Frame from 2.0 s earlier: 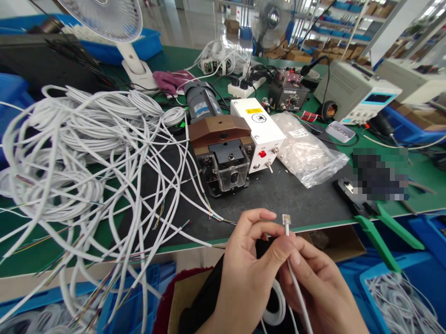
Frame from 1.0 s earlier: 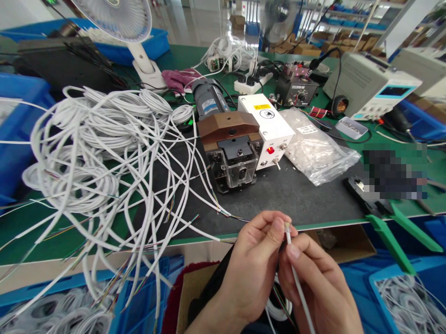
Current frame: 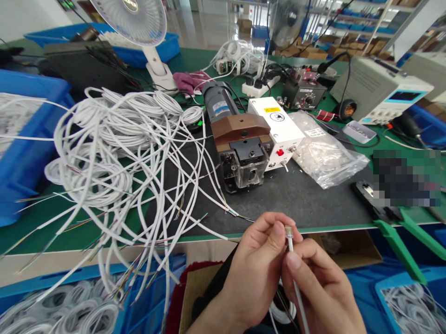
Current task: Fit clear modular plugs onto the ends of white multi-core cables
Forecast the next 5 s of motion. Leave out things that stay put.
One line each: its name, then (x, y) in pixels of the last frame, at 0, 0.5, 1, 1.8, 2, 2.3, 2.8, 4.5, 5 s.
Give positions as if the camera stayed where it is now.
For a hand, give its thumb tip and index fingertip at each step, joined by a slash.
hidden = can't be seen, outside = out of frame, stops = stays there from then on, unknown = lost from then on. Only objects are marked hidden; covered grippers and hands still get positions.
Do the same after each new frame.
white multi-core cable with clear plug: (295, 284) (289, 285) (278, 270) (270, 269) (271, 269) (270, 269) (267, 262) outside outside
left hand: (283, 221)/(292, 230) (280, 222)/(287, 234) (255, 234)/(266, 238) (268, 244)/(277, 261) (269, 243)/(277, 260) (267, 242)/(277, 259) (264, 235)/(274, 251) (314, 279)/(312, 262) (325, 307)/(334, 302)
right hand: (289, 254)/(290, 275) (282, 252)/(283, 273) (262, 219)/(266, 239) (250, 198)/(257, 216) (250, 197)/(257, 214) (249, 195)/(257, 213) (246, 187)/(253, 203) (309, 295)/(320, 324) outside

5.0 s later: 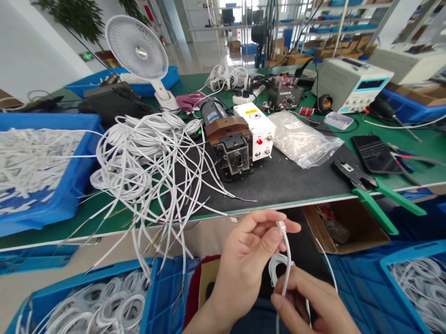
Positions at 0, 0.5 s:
white multi-core cable with clear plug: (286, 267) (295, 291)
left hand: (281, 227)/(286, 222) (294, 252)/(294, 242)
right hand: (275, 295)/(281, 308) (293, 319)/(294, 326)

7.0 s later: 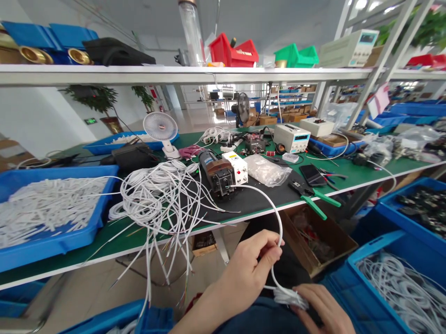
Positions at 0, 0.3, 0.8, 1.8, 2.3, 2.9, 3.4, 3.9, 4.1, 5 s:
white multi-core cable with clear plug: (282, 288) (278, 271) (280, 288) (260, 294) (265, 269) (260, 279) (264, 275) (269, 275) (270, 277) (266, 279)
left hand: (281, 249)/(284, 252) (276, 258)/(282, 261) (279, 330)/(289, 328) (268, 248)/(270, 256) (276, 264)/(274, 268) (279, 268)/(276, 272) (282, 269)/(274, 275) (277, 264)/(278, 272) (277, 266)/(278, 274) (276, 269)/(277, 274)
right hand: (298, 302)/(293, 290) (290, 296)/(285, 279) (292, 252)/(284, 247) (274, 292)/(272, 289) (282, 262)/(282, 254) (282, 264)/(282, 262) (284, 264)/(284, 266) (285, 266)/(284, 267) (283, 273)/(282, 271) (288, 269)/(284, 270)

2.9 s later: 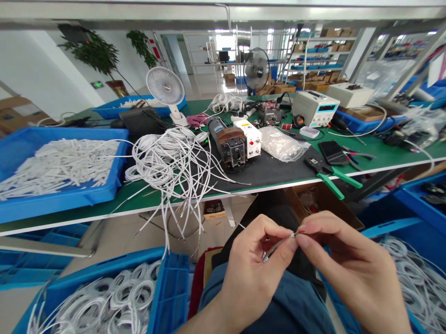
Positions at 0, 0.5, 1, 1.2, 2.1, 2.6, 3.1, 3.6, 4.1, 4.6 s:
white multi-core cable with clear plug: (275, 249) (280, 245) (285, 246) (286, 248) (281, 249) (281, 257) stops
left hand: (298, 241)/(293, 244) (302, 242)/(291, 247) (296, 237)/(294, 244) (296, 238)/(295, 246) (292, 241)/(293, 246) (287, 231)/(287, 238) (283, 229)/(281, 234) stops
right hand: (300, 238)/(302, 236) (303, 238)/(304, 240) (303, 239)/(304, 241) (300, 245)/(303, 245) (306, 243)/(304, 243) (302, 224)/(301, 218) (301, 235)/(299, 228) (299, 238)/(296, 230) (293, 240)/(297, 242) (292, 242)/(296, 246)

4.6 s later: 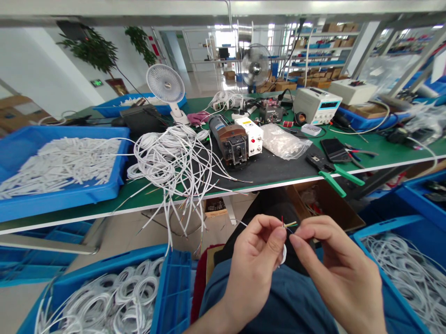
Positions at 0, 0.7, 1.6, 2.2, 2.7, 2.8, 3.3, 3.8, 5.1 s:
white multi-core cable with clear plug: (283, 252) (283, 253) (284, 254) (284, 254) (283, 254) (282, 255) (274, 264) (279, 257) (281, 255)
left hand: (284, 227)/(283, 230) (288, 230)/(286, 236) (289, 234)/(289, 238) (288, 233)/(287, 238) stops
right hand: (294, 239)/(299, 242) (302, 232)/(303, 232) (304, 235)/(302, 235) (302, 234)/(301, 232) (303, 240)/(298, 240) (300, 244)/(296, 244) (294, 242)/(291, 242) (300, 241)/(301, 244) (291, 238)/(290, 246)

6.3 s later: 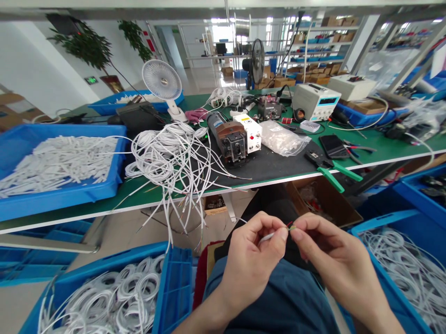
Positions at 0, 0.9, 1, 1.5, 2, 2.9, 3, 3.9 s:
left hand: (285, 228)/(286, 238) (283, 229)/(285, 236) (285, 229)/(286, 238) (286, 231)/(288, 239) (289, 230)/(290, 239) (287, 225)/(290, 236) (288, 226)/(292, 237) (266, 212)/(269, 218)
right hand: (292, 229)/(292, 239) (290, 228)/(289, 240) (291, 229)/(289, 239) (290, 229)/(290, 238) (291, 228)/(292, 235) (293, 229)/(293, 235) (293, 228)/(293, 235) (314, 225)/(312, 228)

